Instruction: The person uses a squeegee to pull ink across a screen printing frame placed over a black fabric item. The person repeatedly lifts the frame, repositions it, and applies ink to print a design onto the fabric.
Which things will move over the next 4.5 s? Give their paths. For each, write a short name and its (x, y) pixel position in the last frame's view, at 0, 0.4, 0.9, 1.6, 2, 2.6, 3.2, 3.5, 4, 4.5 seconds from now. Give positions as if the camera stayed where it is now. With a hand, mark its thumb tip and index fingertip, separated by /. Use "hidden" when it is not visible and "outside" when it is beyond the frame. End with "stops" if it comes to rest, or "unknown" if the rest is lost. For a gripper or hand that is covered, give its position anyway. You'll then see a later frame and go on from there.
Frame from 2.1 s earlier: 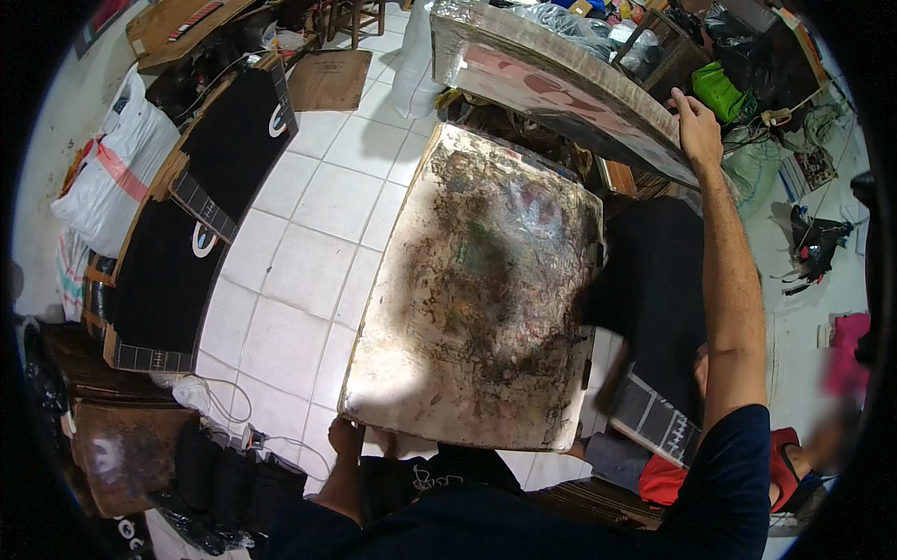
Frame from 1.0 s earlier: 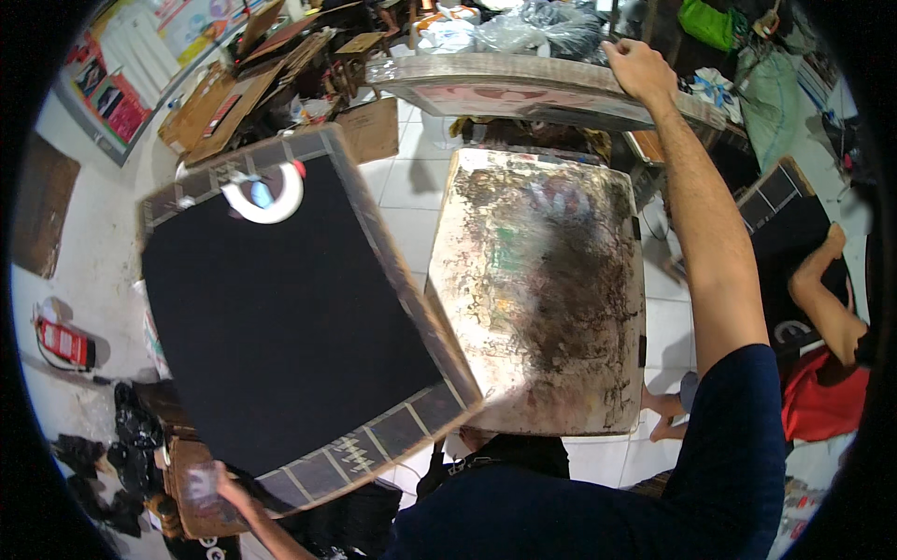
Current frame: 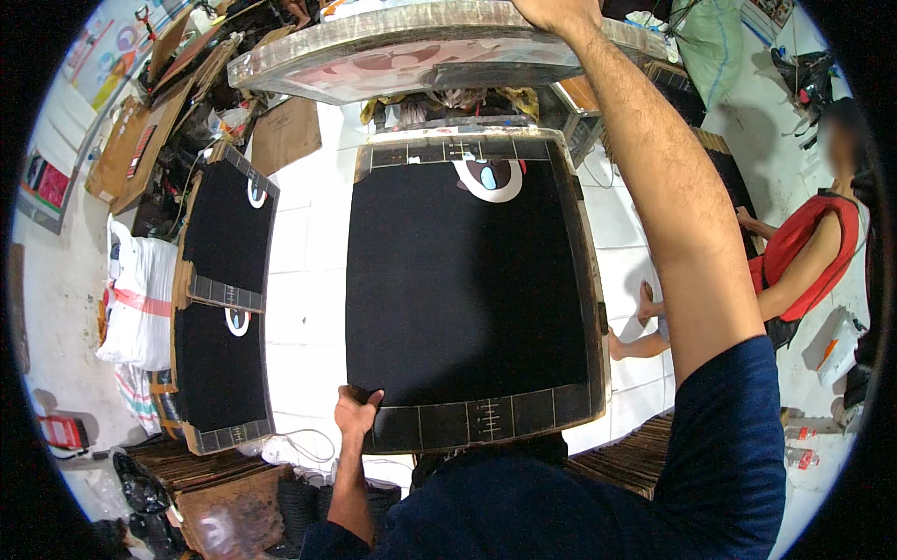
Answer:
wooden screen printing frame: (448, 56) (448, 52) (464, 148) (459, 218) (456, 224) (458, 222) stops
wooden squeegee: hidden hidden (495, 85) (487, 138) (487, 141) (491, 152) (510, 210) (510, 195) (500, 182) (492, 129)
board with black printed fabric: (469, 287) (471, 280) (487, 299) stops
left hand: (381, 395)/(349, 391) (381, 386)/(348, 385) (313, 257)/(328, 237) (451, 323)/(436, 295) (446, 328)/(434, 300) (447, 327)/(436, 300) (447, 321)/(435, 294) stops
right hand: outside outside (520, 130)/(527, 126) (491, 142)/(486, 119) (488, 148)/(489, 135) (496, 163)/(493, 149) (512, 217)/(507, 207) (513, 197)/(508, 189) (505, 186)/(499, 170) (504, 173)/(509, 149)

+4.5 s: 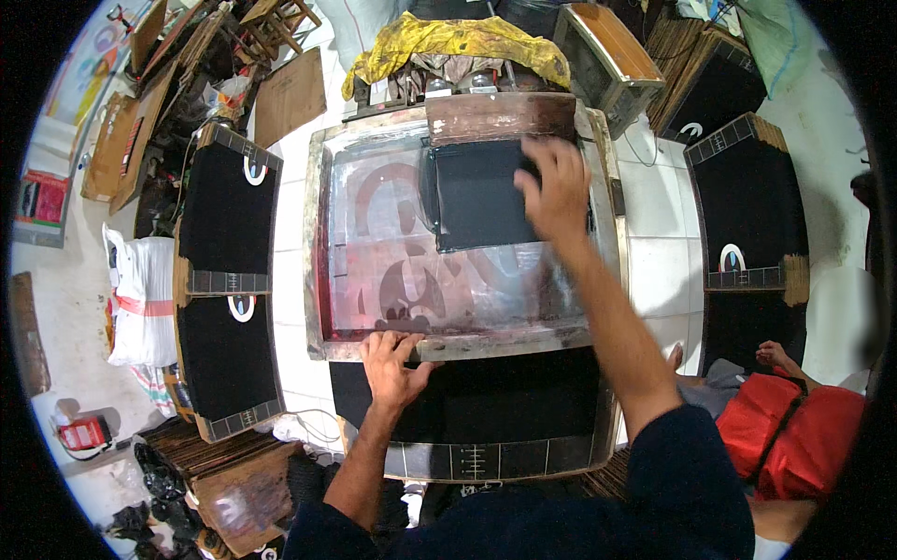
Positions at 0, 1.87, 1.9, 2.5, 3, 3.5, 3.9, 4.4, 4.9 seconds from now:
wooden screen printing frame: (460, 235) (389, 23) (389, 24) (399, 11) (439, 11) outside outside outside outside
board with black printed fabric: hidden hidden hidden (233, 448) (241, 433) (346, 375) (366, 390) (359, 394) (355, 395)
left hand: (433, 361)/(420, 337) (409, 439)/(405, 435) (409, 437)/(406, 435) (286, 451)/(284, 452) (315, 449)/(314, 450) (400, 440)/(394, 436) (423, 443)/(416, 430) (415, 448)/(412, 439) (403, 446)/(398, 444)
right hand: (518, 182)/(526, 148) outside outside outside outside unknown

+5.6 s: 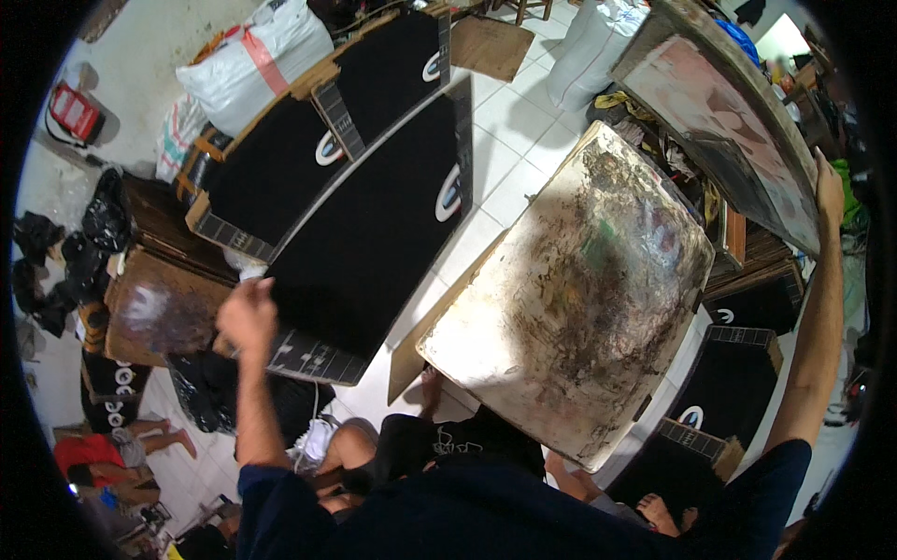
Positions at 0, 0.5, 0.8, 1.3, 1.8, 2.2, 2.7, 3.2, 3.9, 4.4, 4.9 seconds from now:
wooden screen printing frame: (722, 126) (715, 120) (728, 139) (735, 141) (723, 141) (743, 164) (618, 245) (610, 245) (609, 246) (604, 249) (615, 248)
wooden squeegee: hidden hidden hidden hidden hidden hidden (704, 213) (682, 210) (678, 249) (686, 214) (674, 268)
board with black printed fabric: (367, 245) (309, 194) (506, 276) (586, 302) (589, 303) (552, 358) stops
left hand: (260, 283)/(254, 286) (126, 336)/(136, 340) (338, 310)/(332, 322) (437, 317)/(416, 312) (440, 310)/(412, 292) (482, 252)/(450, 222) (507, 227)/(514, 254) (555, 324)/(559, 283) (551, 323)/(560, 285) (543, 325)/(554, 286) (550, 319)/(562, 282)
right hand: (816, 151)/(820, 155) (805, 146)/(807, 155) (803, 157)/(803, 162) (809, 148)/(811, 172) (817, 136)/(820, 145) (798, 162)/(792, 171) (647, 297)/(663, 287) (670, 219)/(680, 205) (661, 260)/(668, 247) (671, 224)/(678, 213) (652, 280)/(657, 268)

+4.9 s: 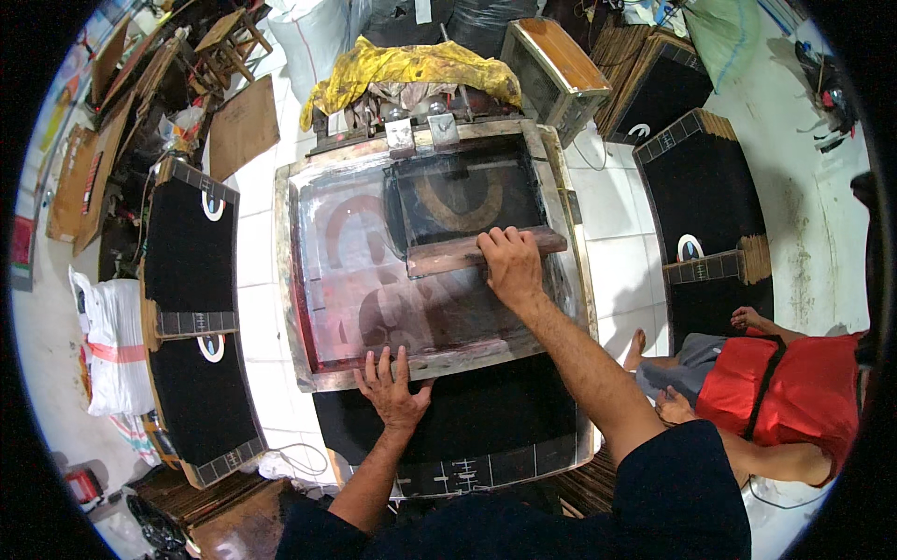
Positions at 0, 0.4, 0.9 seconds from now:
wooden squeegee: (486, 251) (484, 224) (468, 175)
right hand: (491, 256)/(483, 242) (489, 226)/(483, 210) (473, 183)/(471, 163)

